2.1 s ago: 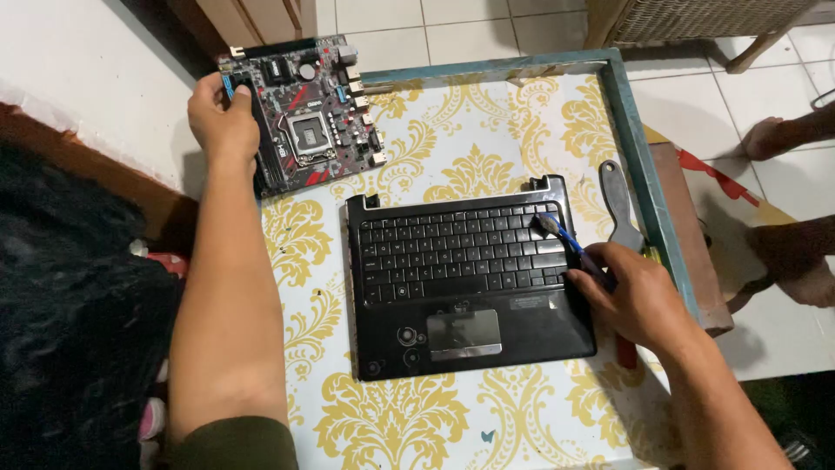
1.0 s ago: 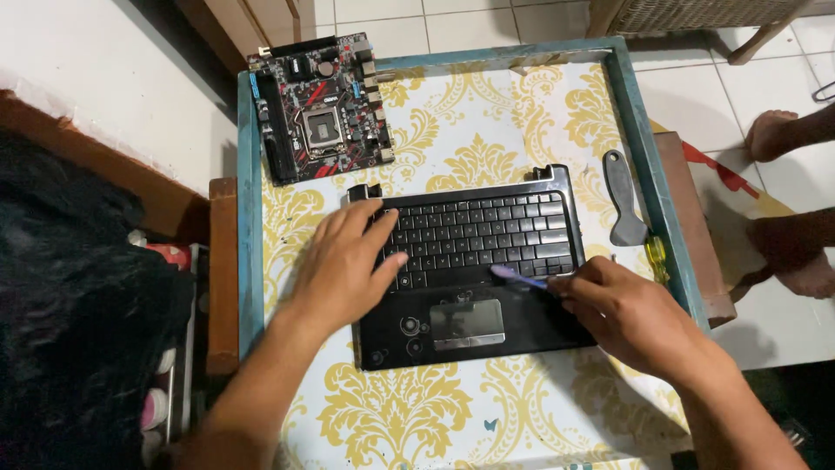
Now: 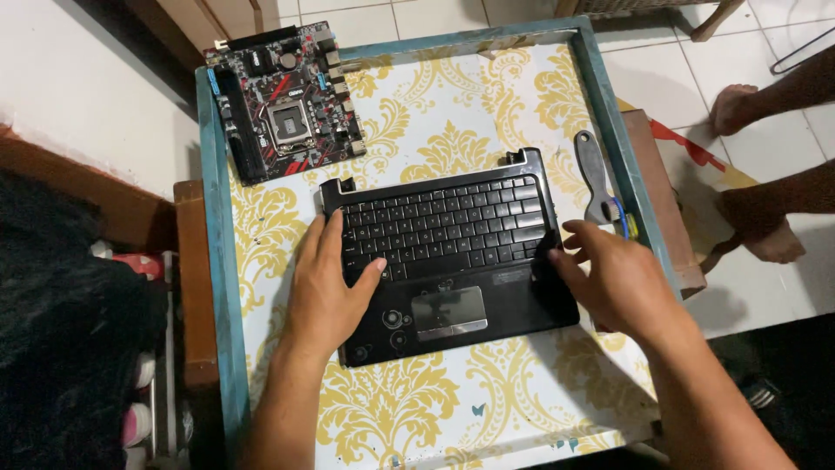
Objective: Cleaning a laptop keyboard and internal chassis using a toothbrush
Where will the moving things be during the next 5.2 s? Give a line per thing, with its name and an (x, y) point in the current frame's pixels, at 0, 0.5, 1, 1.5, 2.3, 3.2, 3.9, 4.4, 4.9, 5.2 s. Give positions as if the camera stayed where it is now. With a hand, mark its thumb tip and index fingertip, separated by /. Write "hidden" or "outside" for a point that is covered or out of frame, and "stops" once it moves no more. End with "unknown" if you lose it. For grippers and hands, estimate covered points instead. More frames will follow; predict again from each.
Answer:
blue and purple toothbrush: (624, 228) (624, 228) (624, 228) (624, 228) (624, 228) (595, 238) hidden hidden (443, 334) (447, 345)
black laptop chassis: (447, 260) (450, 267) (465, 321) stops
black laptop keyboard: (442, 231) (444, 240) (459, 291) (461, 290) (459, 315) (415, 182) (430, 184) (424, 185) (424, 192) (433, 190)
left hand: (381, 264)/(337, 210) (372, 263)/(328, 225) (390, 337)/(363, 293) (406, 303)/(374, 254) (391, 344)/(404, 287) (344, 246)/(380, 210) (373, 257)/(387, 222) (366, 258)/(384, 224) (362, 255)/(405, 219) (364, 253)/(402, 220)
right hand: (557, 258)/(563, 227) (546, 263)/(561, 233) (560, 320)/(575, 293) (525, 306)/(535, 247) (602, 243)/(614, 206) (587, 255)/(592, 243) unknown

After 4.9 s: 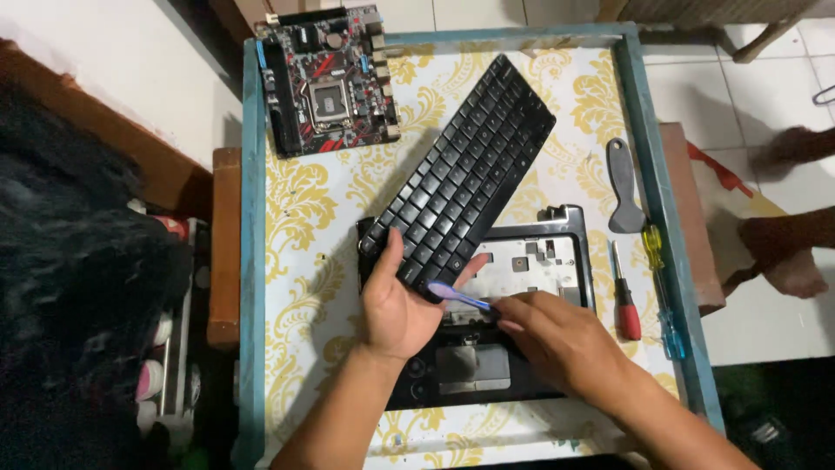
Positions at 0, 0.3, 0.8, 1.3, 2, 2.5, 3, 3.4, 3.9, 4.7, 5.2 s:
blue and purple toothbrush: (483, 305) (484, 309) (521, 260) (516, 261) (638, 176) (598, 198) (466, 278) (493, 264) (485, 279) (465, 289) (500, 261)
black laptop keyboard: (459, 178) (470, 176) (464, 182) (467, 177) (468, 206) (445, 219) (392, 225) (391, 222) (382, 225) (387, 232) (374, 233)
left hand: (394, 232)/(437, 203) (396, 231)/(435, 204) (408, 242)/(439, 213) (410, 245)/(438, 214) (407, 272)/(408, 213) (434, 265)/(462, 229) (400, 251)/(431, 247) (396, 253)/(432, 219) (424, 262)/(421, 227) (401, 243)/(442, 214) (393, 247)/(430, 222)
right hand: (505, 328)/(498, 303) (504, 329)/(491, 305) (535, 290)/(530, 264) (536, 294)/(524, 263) (598, 183)/(605, 164) (550, 206)/(563, 219) (479, 295)/(466, 285) (502, 282)/(497, 268) (488, 298)/(490, 309) (473, 310)/(461, 284) (509, 284)/(504, 254)

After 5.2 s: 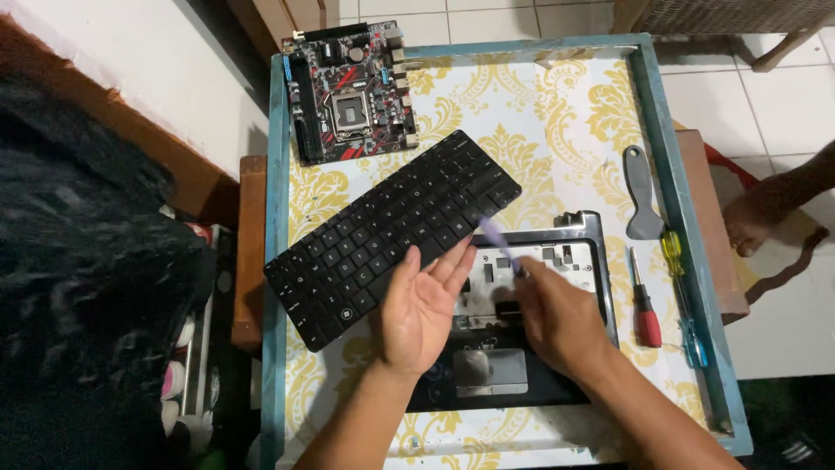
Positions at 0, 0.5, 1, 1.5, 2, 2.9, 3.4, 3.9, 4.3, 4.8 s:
blue and purple toothbrush: (517, 266) (524, 261) (510, 280) (505, 288) (513, 301) (504, 289) (517, 275) (543, 256) (516, 288) (517, 295)
black laptop keyboard: (394, 239) (376, 246) (359, 247) (333, 235) (357, 223) (367, 199) (344, 183) (355, 190) (385, 182) (439, 207)
left hand: (412, 252)/(448, 228) (433, 264)/(438, 240) (441, 269)/(421, 236) (409, 258)/(427, 256) (405, 271)/(395, 229) (415, 250)/(438, 224) (417, 260)/(411, 227) (406, 253)/(394, 216) (412, 258)/(414, 221) (426, 274)/(441, 244)
right hand: (526, 290)/(520, 261) (529, 284)/(524, 262) (516, 302)/(508, 278) (513, 309)/(504, 284) (521, 311)/(505, 296) (522, 314)/(509, 286) (529, 296)/(518, 268) (550, 275)/(544, 250) (524, 303)/(513, 288) (529, 306)/(511, 288)

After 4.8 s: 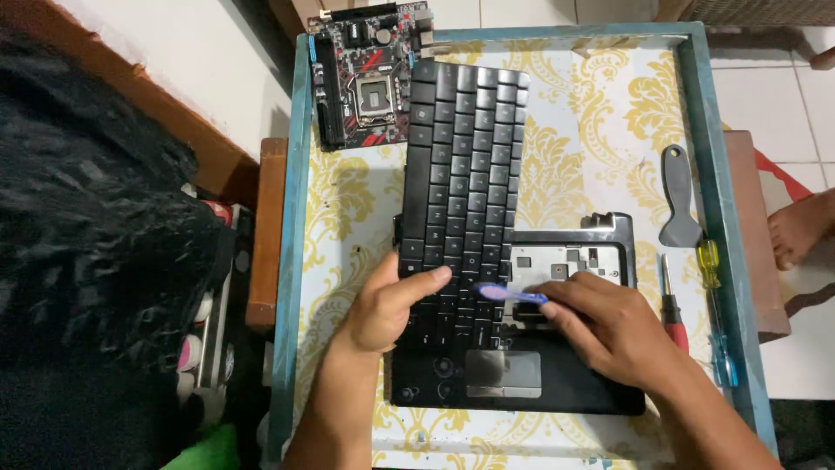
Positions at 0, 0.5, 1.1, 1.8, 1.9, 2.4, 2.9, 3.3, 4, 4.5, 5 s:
blue and purple toothbrush: (538, 299) (557, 279) (570, 280) (532, 317) (527, 323) (516, 333) (528, 302) (571, 272) (593, 195) (514, 237) (488, 261)
black laptop keyboard: (462, 202) (474, 227) (478, 234) (492, 238) (488, 237) (498, 242) (514, 255) (496, 252) (523, 186) (443, 156) (445, 155)
left hand: (444, 272)/(462, 242) (440, 291)/(464, 261) (437, 298)/(460, 263) (452, 254)/(482, 246) (434, 251)/(458, 242) (441, 281)/(449, 250) (457, 274)/(488, 286) (438, 277)/(455, 258) (488, 264)/(522, 241) (422, 242)/(433, 199) (432, 252)/(433, 218)
right hand: (550, 312)/(532, 291) (573, 297)/(558, 271) (587, 301)/(574, 271) (554, 336)/(544, 315) (548, 339)/(536, 316) (534, 348)/(538, 344) (545, 318)/(552, 311) (583, 291)/(591, 286) (540, 210)/(559, 227) (527, 258)/(513, 240) (501, 283)/(486, 266)

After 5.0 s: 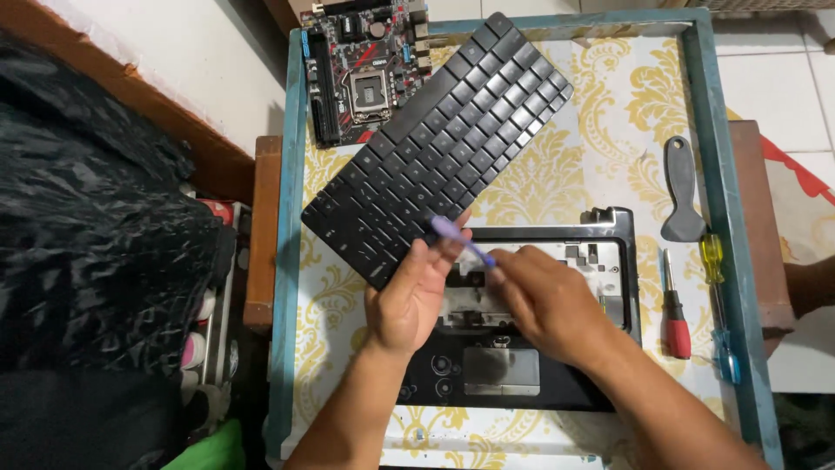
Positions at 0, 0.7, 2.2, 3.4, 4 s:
blue and purple toothbrush: (484, 257) (491, 259) (482, 263) (473, 275) (477, 265)
black laptop keyboard: (438, 150) (425, 181) (384, 203) (416, 232) (410, 235)
left hand: (427, 249)/(427, 214) (392, 227)/(438, 210) (403, 237)/(437, 197) (446, 272)/(454, 254) (465, 277)/(459, 250)
right hand: (498, 279)/(483, 262) (493, 281)/(487, 259) (488, 284)/(483, 263) (480, 294)/(476, 275) (491, 288)/(487, 270)

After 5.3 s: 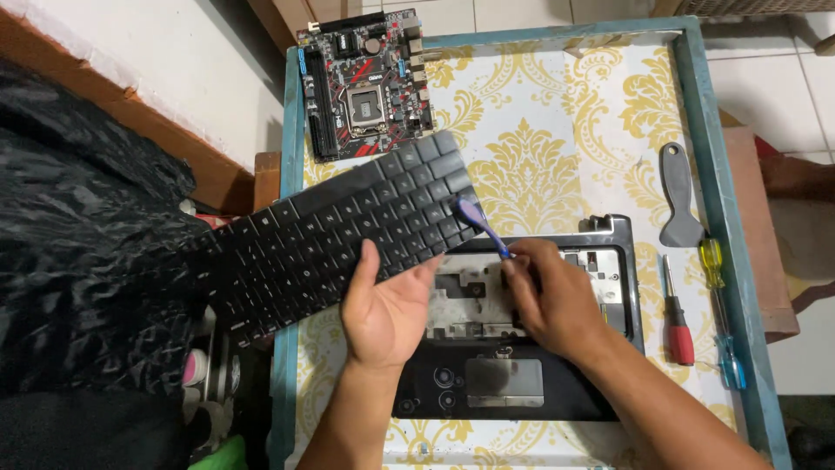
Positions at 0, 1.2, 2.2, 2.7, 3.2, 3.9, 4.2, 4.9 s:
blue and purple toothbrush: (502, 248) (520, 264) (567, 249) (532, 292) (521, 271) (521, 314) (531, 313) (506, 294)
black laptop keyboard: (339, 239) (360, 217) (383, 228) (406, 198) (421, 203) (389, 198) (391, 203) (460, 220)
left hand: (370, 246)/(388, 214) (427, 243)/(441, 233) (417, 283)/(420, 235) (409, 269)/(443, 255) (361, 231)/(477, 226) (324, 226)/(444, 219) (367, 249)/(450, 232) (391, 231)/(495, 243)
right hand: (510, 268)/(513, 250) (535, 269)/(515, 251) (576, 261)/(561, 246) (549, 300)/(526, 287) (540, 282)/(532, 270) (543, 318)/(525, 310) (548, 318)/(536, 315) (527, 303)/(514, 291)

